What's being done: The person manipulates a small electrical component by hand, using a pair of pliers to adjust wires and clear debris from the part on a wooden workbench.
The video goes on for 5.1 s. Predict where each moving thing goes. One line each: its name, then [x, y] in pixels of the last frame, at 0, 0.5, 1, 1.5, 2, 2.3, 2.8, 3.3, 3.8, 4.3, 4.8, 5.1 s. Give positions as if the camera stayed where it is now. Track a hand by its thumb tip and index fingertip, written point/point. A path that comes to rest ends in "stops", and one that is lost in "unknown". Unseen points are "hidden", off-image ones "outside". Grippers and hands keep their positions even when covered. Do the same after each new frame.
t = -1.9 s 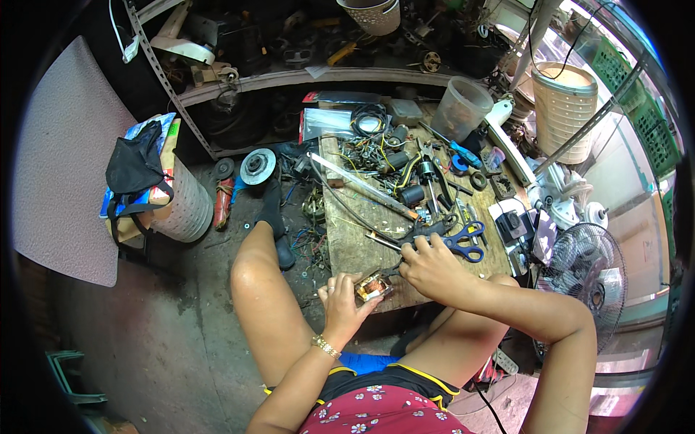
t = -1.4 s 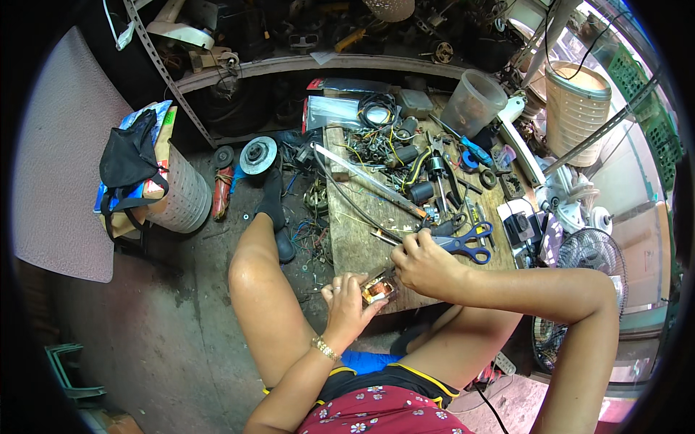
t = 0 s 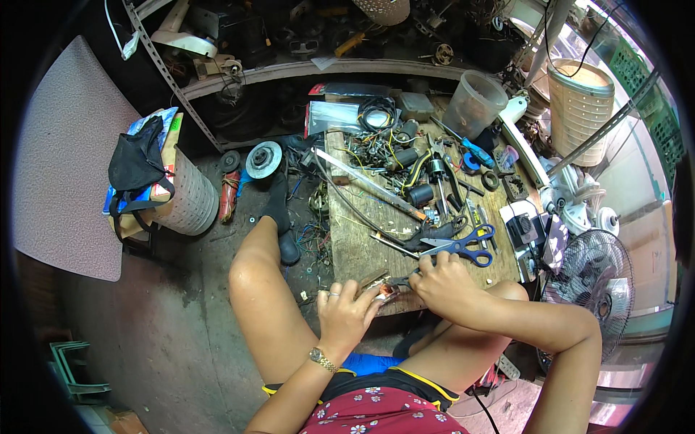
thin metal screwdriver: [395, 246] [395, 246] [395, 246] [398, 248] [416, 276] [407, 283] [393, 283] [398, 279] [393, 281] [401, 288] [401, 289] [395, 288]
left hand: [376, 301]/[373, 290] [373, 300]/[366, 295] [369, 301]/[365, 297] [379, 305]/[356, 288] [386, 299]/[365, 278] [389, 300]/[367, 279] [390, 302]/[369, 278] [390, 301]/[369, 279] [390, 303]/[369, 279] [392, 295]/[367, 277] stops
right hand: [425, 285]/[427, 279] [412, 270]/[418, 254] [435, 280]/[438, 276] [421, 265]/[424, 261] [446, 281]/[446, 278] [443, 284]/[437, 280] [422, 289]/[429, 286] [435, 283]/[437, 279] [421, 291]/[410, 284] [431, 305]/[417, 289] [431, 294]/[414, 285] [427, 292]/[414, 287]

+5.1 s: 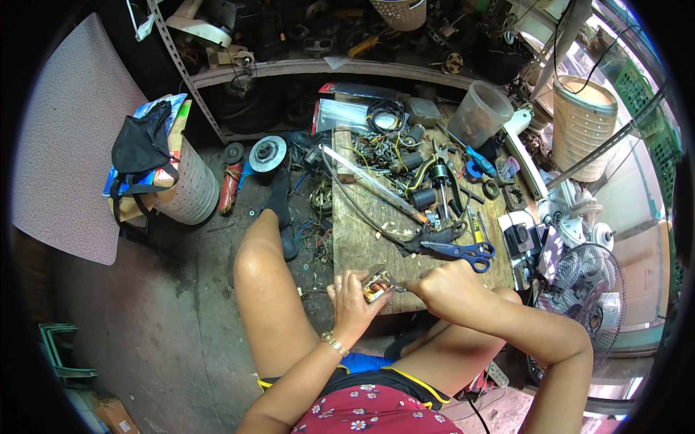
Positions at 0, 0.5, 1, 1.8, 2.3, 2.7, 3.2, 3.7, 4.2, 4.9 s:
thin metal screwdriver: [399, 285] [392, 291] [391, 292] [395, 290] [393, 293] [380, 280] [401, 291] [397, 294] [397, 293] [391, 294]
left hand: [389, 294]/[366, 276] [387, 295]/[365, 275] [384, 299]/[365, 275] [383, 296]/[364, 273] [382, 297]/[364, 275] [384, 293]/[363, 272] [383, 304]/[366, 271] stops
right hand: [426, 293]/[414, 287] [411, 312]/[402, 297] [404, 310]/[397, 298] [414, 310]/[402, 295] [409, 311]/[400, 300] [391, 302]/[387, 288] [423, 306]/[410, 294] [422, 315]/[408, 300] [418, 313]/[407, 300] [408, 309]/[400, 301]

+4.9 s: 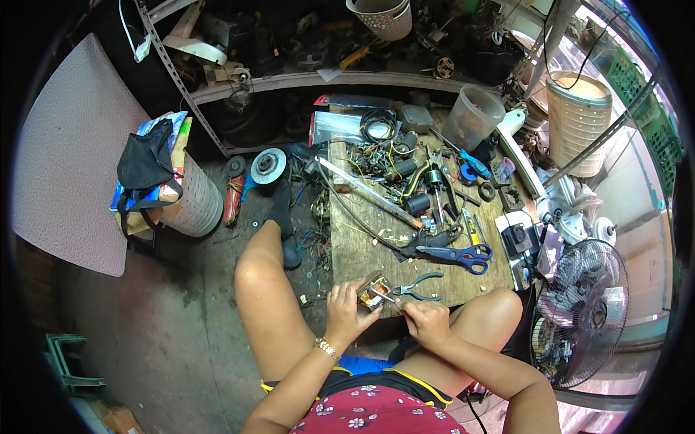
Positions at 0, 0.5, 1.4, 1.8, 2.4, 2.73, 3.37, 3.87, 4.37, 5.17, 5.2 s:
small copper-coil transformer: [374, 292] [371, 288] [396, 297] [379, 287] [373, 298] [375, 295] [373, 300] [369, 297] [376, 300] stops
thin metal screwdriver: [389, 298] [386, 293] [413, 299] [410, 286] [404, 280] [416, 296] [398, 309] [408, 296] [393, 301] [382, 299] [382, 301]
left hand: [379, 308]/[364, 280] [375, 303]/[359, 274] [405, 307]/[374, 271] [384, 306]/[358, 257] [376, 315]/[371, 289] [374, 309]/[373, 303] [376, 314]/[382, 283] [374, 314]/[367, 277] [383, 314]/[364, 289] [389, 309]/[363, 290] [389, 308]/[363, 290]
right hand: [406, 312]/[398, 304] [401, 304]/[393, 294] [421, 299]/[406, 302] [422, 294]/[403, 291] [426, 286]/[418, 278] [434, 304]/[428, 296] [416, 321]/[413, 312] [428, 308]/[417, 295] [416, 310]/[400, 300] [398, 315]/[393, 307] [398, 317]/[390, 306]

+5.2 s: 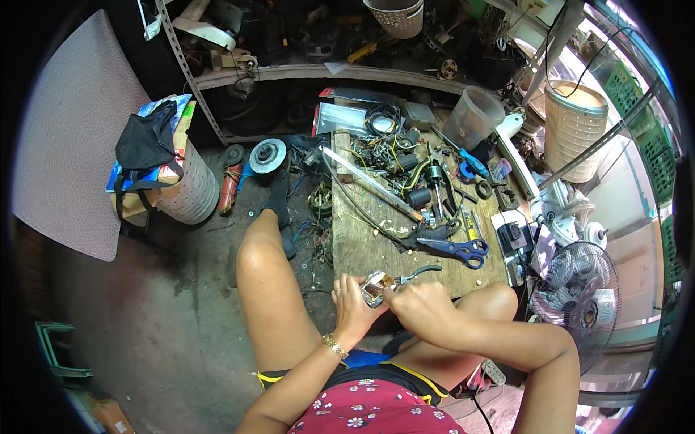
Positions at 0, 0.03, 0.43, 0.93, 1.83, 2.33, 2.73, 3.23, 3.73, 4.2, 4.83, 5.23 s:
small copper-coil transformer: [376, 288] [376, 287] [377, 286] [378, 286] [376, 286] [376, 286] [376, 285] [374, 286] [371, 285] [361, 285] [352, 289] [365, 276]
thin metal screwdriver: [383, 288] [384, 290] [388, 288] [391, 293] [397, 294] [399, 295] [399, 295] [403, 294] [410, 293] [421, 253] [434, 267] [434, 267]
left hand: [388, 300]/[363, 280] [388, 299]/[363, 280] [387, 299]/[365, 279] [389, 300]/[365, 278] [384, 299]/[361, 278] [386, 298]/[362, 279] [384, 298]/[361, 279] [383, 298]/[360, 278] [381, 297]/[359, 275] [359, 286]/[347, 280] [342, 274]/[341, 281] [344, 276]/[347, 285]
right hand: [399, 304]/[394, 295] [399, 306]/[391, 295] [403, 297]/[389, 287] [405, 309]/[402, 300] [405, 311]/[404, 306] [403, 304]/[408, 301] [404, 304]/[403, 303] [402, 304]/[406, 300] [409, 299]/[412, 295] [405, 291]/[411, 270] [345, 301]/[360, 271] [358, 293]/[375, 260]

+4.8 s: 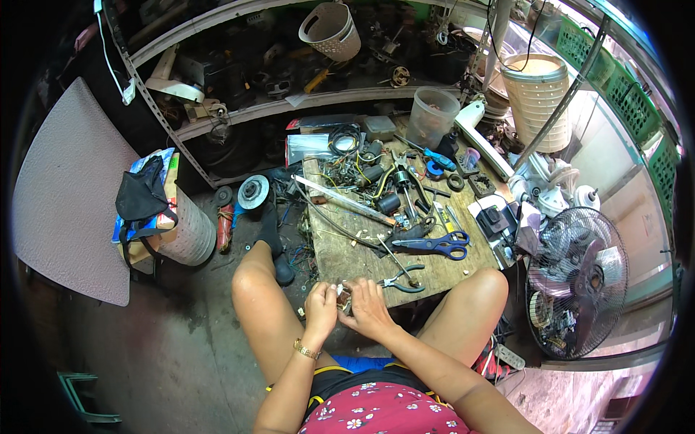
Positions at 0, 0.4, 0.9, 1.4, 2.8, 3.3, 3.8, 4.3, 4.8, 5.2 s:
small copper-coil transformer: [343, 298] [353, 284] [354, 288] [339, 302] [361, 330] [362, 333] [363, 329] [355, 286] stops
left hand: [332, 286]/[333, 293] [332, 287]/[337, 295] [344, 277]/[328, 249] [361, 313]/[334, 275] [381, 349]/[367, 299] [378, 359]/[373, 308] [382, 353]/[361, 307] [368, 299]/[338, 281] [351, 286]/[347, 291] [345, 296]/[341, 296]
right hand: [339, 311]/[347, 281] [350, 301]/[359, 268] [363, 271]/[352, 273] [383, 262]/[388, 246] [394, 303]/[393, 308] [387, 314]/[389, 317] [390, 309]/[389, 309] [357, 289]/[363, 272] [359, 282]/[356, 258] [355, 286]/[352, 263]

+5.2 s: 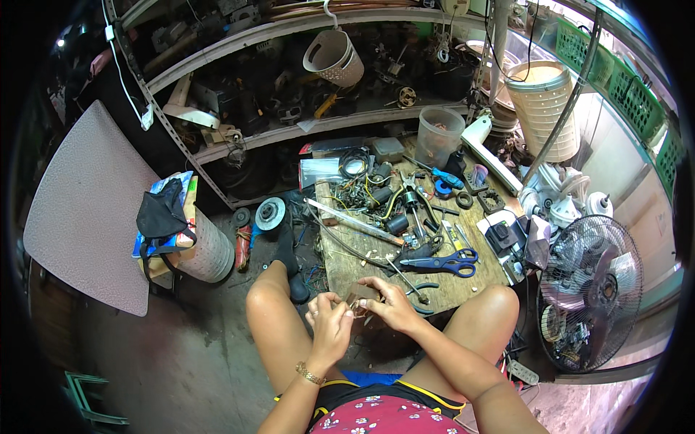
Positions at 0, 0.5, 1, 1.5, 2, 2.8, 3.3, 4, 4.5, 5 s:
small copper-coil transformer: [362, 299] [358, 301] [349, 305] [349, 294] [346, 296] [364, 289] [362, 291] [356, 294] [331, 305] [338, 324]
small teal-handled pliers: [417, 296] [417, 296] [408, 297] [401, 297] [412, 268] [384, 303] [376, 301] [385, 283] [397, 293] [397, 293]
left hand: [351, 313]/[348, 313] [353, 311]/[351, 316] [337, 302]/[343, 307] [339, 308]/[341, 290] [336, 303]/[347, 278] [372, 301]/[354, 278] [371, 301]/[352, 279] [361, 300]/[345, 283] [321, 299]/[327, 284] [325, 319]/[339, 307]
right hand: [361, 303]/[359, 281] [357, 297]/[348, 284] [380, 294]/[385, 279] [411, 305]/[408, 292] [416, 254]/[405, 254] [398, 316]/[394, 307] [386, 315]/[383, 306] [397, 307]/[383, 295] [394, 281]/[398, 257] [384, 236]/[380, 229]

